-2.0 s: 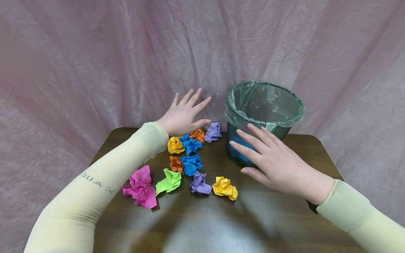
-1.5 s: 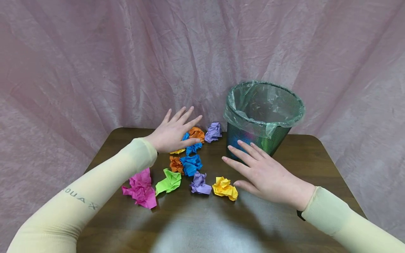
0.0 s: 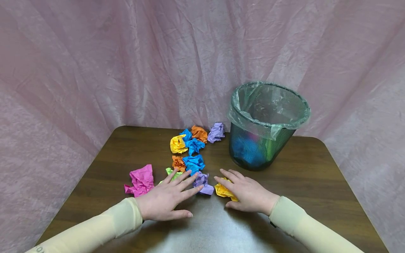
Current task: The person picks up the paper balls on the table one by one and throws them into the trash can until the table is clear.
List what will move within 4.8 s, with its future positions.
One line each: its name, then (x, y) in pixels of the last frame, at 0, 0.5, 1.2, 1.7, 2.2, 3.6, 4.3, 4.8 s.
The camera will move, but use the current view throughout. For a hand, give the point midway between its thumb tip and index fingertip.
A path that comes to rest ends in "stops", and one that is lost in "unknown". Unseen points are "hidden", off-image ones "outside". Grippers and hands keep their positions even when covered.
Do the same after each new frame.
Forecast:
yellow crumpled paper ball: (225, 189) (223, 189) (223, 190) (221, 193) (221, 191) (243, 152) (274, 117) (284, 102)
right hand: (218, 190) (217, 190) (219, 193) (219, 194) (220, 191) (240, 153) (265, 120) (275, 105)

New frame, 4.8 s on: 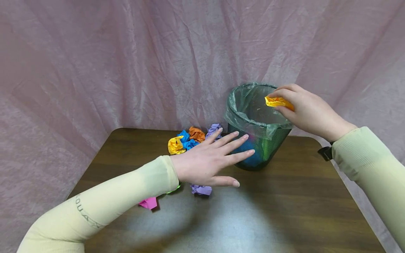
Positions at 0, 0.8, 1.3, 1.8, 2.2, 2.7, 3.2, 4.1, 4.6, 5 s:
yellow crumpled paper ball: (278, 103) (269, 105) (262, 148) stops
pink crumpled paper ball: (148, 203) (148, 203) (148, 203) (148, 203) (148, 203) (148, 203) (148, 203) (148, 203) (148, 203) (154, 186)
right hand: (270, 105) (262, 107) (260, 104) (257, 106) (246, 121) (233, 148) (226, 171) (210, 200) (200, 204) (198, 204)

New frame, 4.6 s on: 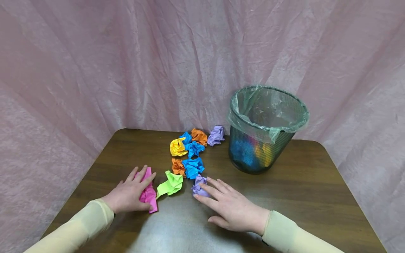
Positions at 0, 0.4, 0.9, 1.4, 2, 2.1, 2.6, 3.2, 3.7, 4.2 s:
pink crumpled paper ball: (148, 193) (148, 192) (146, 191) (145, 192) (145, 193) (144, 192) (146, 185) (166, 175) (185, 165) (206, 150)
left hand: (153, 189) (150, 191) (148, 192) (148, 191) (146, 193) (144, 192) (147, 185) (166, 173) (183, 162) (205, 149)

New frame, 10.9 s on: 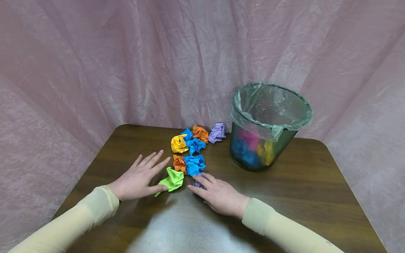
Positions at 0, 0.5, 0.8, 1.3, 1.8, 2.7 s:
purple crumpled paper ball: (199, 185) (199, 194) (199, 194) (201, 202) (207, 192) (227, 177)
right hand: (193, 192) (195, 195) (195, 196) (200, 200) (206, 189) (223, 176)

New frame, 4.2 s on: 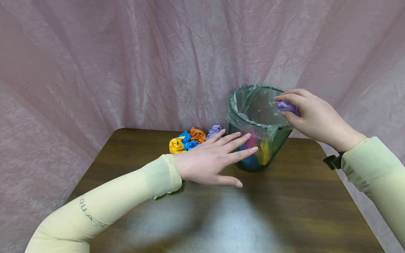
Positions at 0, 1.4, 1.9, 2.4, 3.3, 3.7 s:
left hand: (247, 167) (249, 170) (237, 166) (224, 159) (193, 149) unknown
right hand: (276, 108) (264, 107) (256, 108) (247, 122) (229, 158) (221, 168)

